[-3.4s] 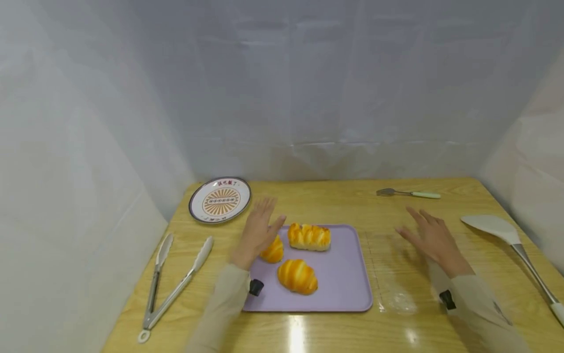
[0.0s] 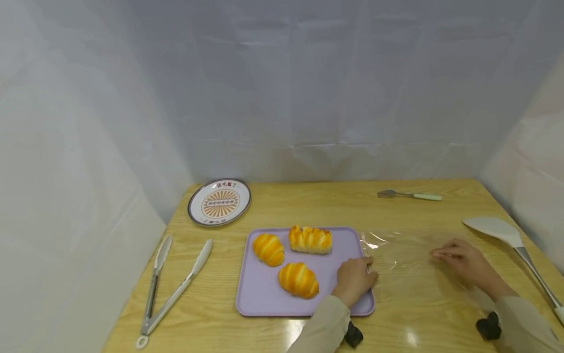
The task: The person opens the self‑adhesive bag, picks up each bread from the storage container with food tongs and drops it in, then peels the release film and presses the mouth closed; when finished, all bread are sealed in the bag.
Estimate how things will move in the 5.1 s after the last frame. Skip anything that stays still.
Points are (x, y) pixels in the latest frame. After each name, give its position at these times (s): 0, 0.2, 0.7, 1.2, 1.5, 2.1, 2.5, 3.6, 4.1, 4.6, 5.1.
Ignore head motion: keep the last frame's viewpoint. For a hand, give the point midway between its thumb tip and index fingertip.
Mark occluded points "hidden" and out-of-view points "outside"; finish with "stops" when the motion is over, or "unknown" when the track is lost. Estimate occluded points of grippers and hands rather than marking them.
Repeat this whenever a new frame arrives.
left hand: (365, 262) (364, 262) (363, 261) (369, 264) (369, 265) (367, 262) (367, 263) (193, 279) (166, 285) (166, 287) (175, 286)
right hand: (420, 253) (424, 253) (425, 249) (424, 251) (430, 247) stops

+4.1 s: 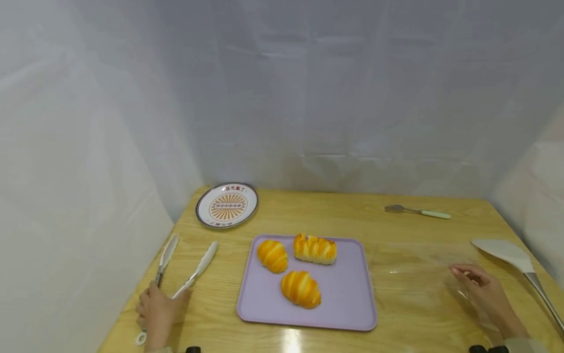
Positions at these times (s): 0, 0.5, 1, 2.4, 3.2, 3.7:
metal tongs with white tips: (170, 288) (170, 288) (179, 287) (222, 270) (225, 268) (229, 264)
striped golden croissant: (273, 256) (273, 256) (273, 256) (273, 256) (273, 254) (279, 245)
left hand: (169, 283) (170, 285) (178, 284) (216, 269) (217, 266) (220, 262)

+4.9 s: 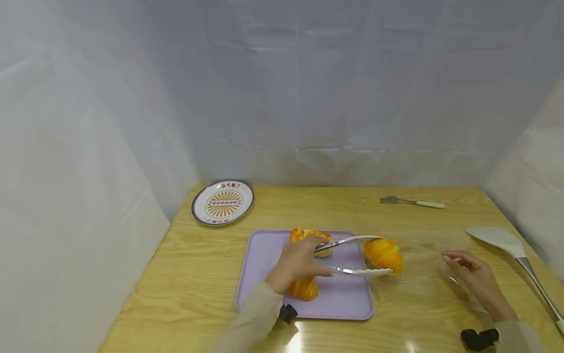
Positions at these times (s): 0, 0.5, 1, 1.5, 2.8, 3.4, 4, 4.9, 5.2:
metal tongs with white tips: (334, 258) (361, 263) (383, 264) (385, 263) (394, 261) (376, 261) (324, 264) (238, 296) (240, 295)
striped golden croissant: (383, 256) (409, 261) (427, 264) (427, 264) (433, 260) stops
left hand: (321, 256) (349, 260) (367, 262) (370, 261) (380, 258) (363, 258) (309, 263) (230, 294) (232, 295)

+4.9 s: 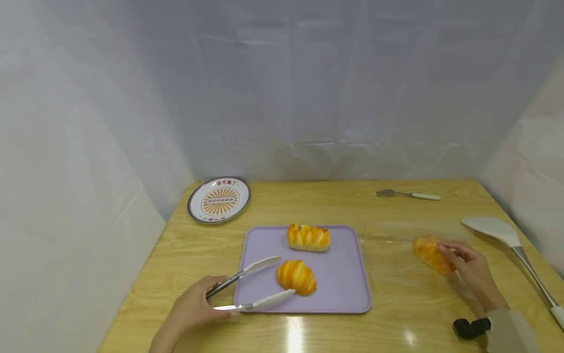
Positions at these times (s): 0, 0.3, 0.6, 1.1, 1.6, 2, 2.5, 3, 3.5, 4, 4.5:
metal tongs with white tips: (236, 293) (238, 293) (239, 293) (248, 289) (288, 270) (313, 258) (329, 257) (341, 257) (345, 260) (339, 257) (345, 253)
striped golden croissant: (296, 277) (296, 277) (297, 277) (305, 271) (343, 253) (366, 245) (381, 244) (389, 240) (387, 244) (388, 245) (395, 238)
left hand: (228, 292) (230, 293) (231, 293) (239, 288) (275, 271) (301, 258) (319, 256) (331, 258) (334, 260) (330, 257) (336, 254)

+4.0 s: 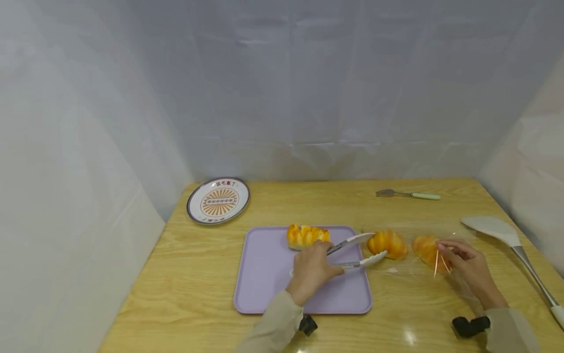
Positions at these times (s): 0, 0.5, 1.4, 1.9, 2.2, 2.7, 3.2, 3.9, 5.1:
metal tongs with white tips: (339, 258) (345, 254) (337, 267) (270, 260) (255, 265) (262, 260) (260, 259) (289, 263) (311, 264)
rectangular ridged bread loaf: (308, 236) (308, 236) (308, 236) (308, 236) (308, 236) (308, 236) (309, 238) (345, 246) (366, 248)
left hand: (330, 258) (336, 255) (327, 266) (264, 260) (248, 265) (252, 261) (251, 259) (278, 263) (300, 265)

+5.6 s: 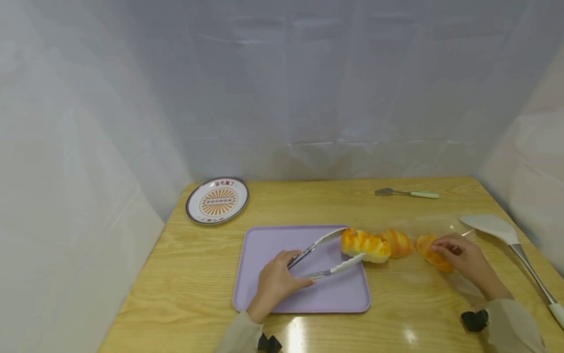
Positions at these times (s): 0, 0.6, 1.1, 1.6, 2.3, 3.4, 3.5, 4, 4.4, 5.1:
metal tongs with white tips: (311, 262) (300, 263) (300, 260) (310, 256) (324, 264) (324, 265) (324, 264) (323, 265) (330, 266) (323, 264)
rectangular ridged bread loaf: (366, 246) (359, 249) (361, 248) (371, 245) (387, 253) (386, 251) (386, 251) (385, 250) (392, 256) (393, 260)
left hand: (300, 264) (291, 264) (291, 260) (299, 256) (312, 265) (315, 265) (315, 265) (315, 265) (319, 266) (313, 264)
right hand: (420, 246) (422, 244) (419, 241) (422, 242) (419, 245) (413, 250) (411, 251) (404, 253) stops

